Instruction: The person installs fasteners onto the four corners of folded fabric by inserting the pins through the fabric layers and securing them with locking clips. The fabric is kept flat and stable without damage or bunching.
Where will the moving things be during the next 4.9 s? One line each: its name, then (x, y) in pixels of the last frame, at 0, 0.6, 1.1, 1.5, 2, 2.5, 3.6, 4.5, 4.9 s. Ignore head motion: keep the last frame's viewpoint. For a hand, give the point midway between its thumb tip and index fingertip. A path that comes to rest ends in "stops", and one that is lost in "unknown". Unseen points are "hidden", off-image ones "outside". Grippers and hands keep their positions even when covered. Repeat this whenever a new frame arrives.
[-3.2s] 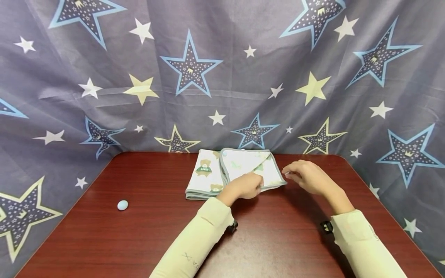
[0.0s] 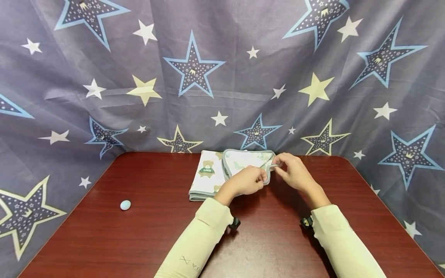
round light blue fastener: (125, 205) (125, 205) (126, 204) (126, 203) (126, 202) (128, 199) (185, 164) (233, 157) (248, 157)
left hand: (257, 182) (223, 176) (171, 185) (143, 195) (126, 201) (127, 200) (182, 164) (228, 156) (243, 156)

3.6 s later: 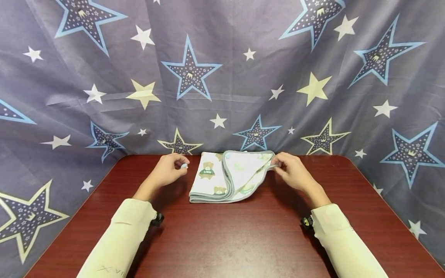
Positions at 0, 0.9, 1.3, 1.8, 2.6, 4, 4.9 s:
round light blue fastener: (184, 166) (232, 158) (247, 158) (258, 160) (260, 161) (262, 167) (268, 165)
left hand: (182, 166) (228, 157) (242, 158) (253, 160) (254, 161) (257, 164) (258, 178)

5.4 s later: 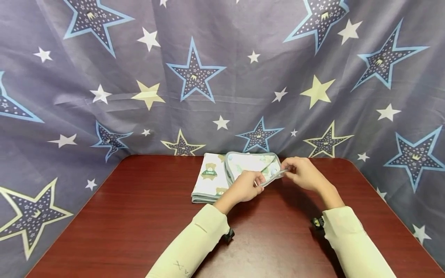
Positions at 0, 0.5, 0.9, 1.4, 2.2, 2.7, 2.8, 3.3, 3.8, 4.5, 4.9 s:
round light blue fastener: (275, 171) (280, 186) (282, 191) stops
left hand: (257, 185) (260, 194) (260, 200) (253, 195) (202, 171) (196, 177) (196, 178) stops
right hand: (276, 171) (284, 185) (285, 196) (287, 199) (276, 186) (253, 175) (247, 173) (224, 159) (220, 161) (219, 167) (224, 167)

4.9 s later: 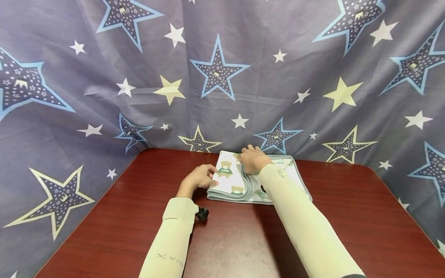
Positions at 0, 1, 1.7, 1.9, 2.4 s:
right hand: (240, 166) (250, 163) (270, 169) (277, 172) (291, 190)

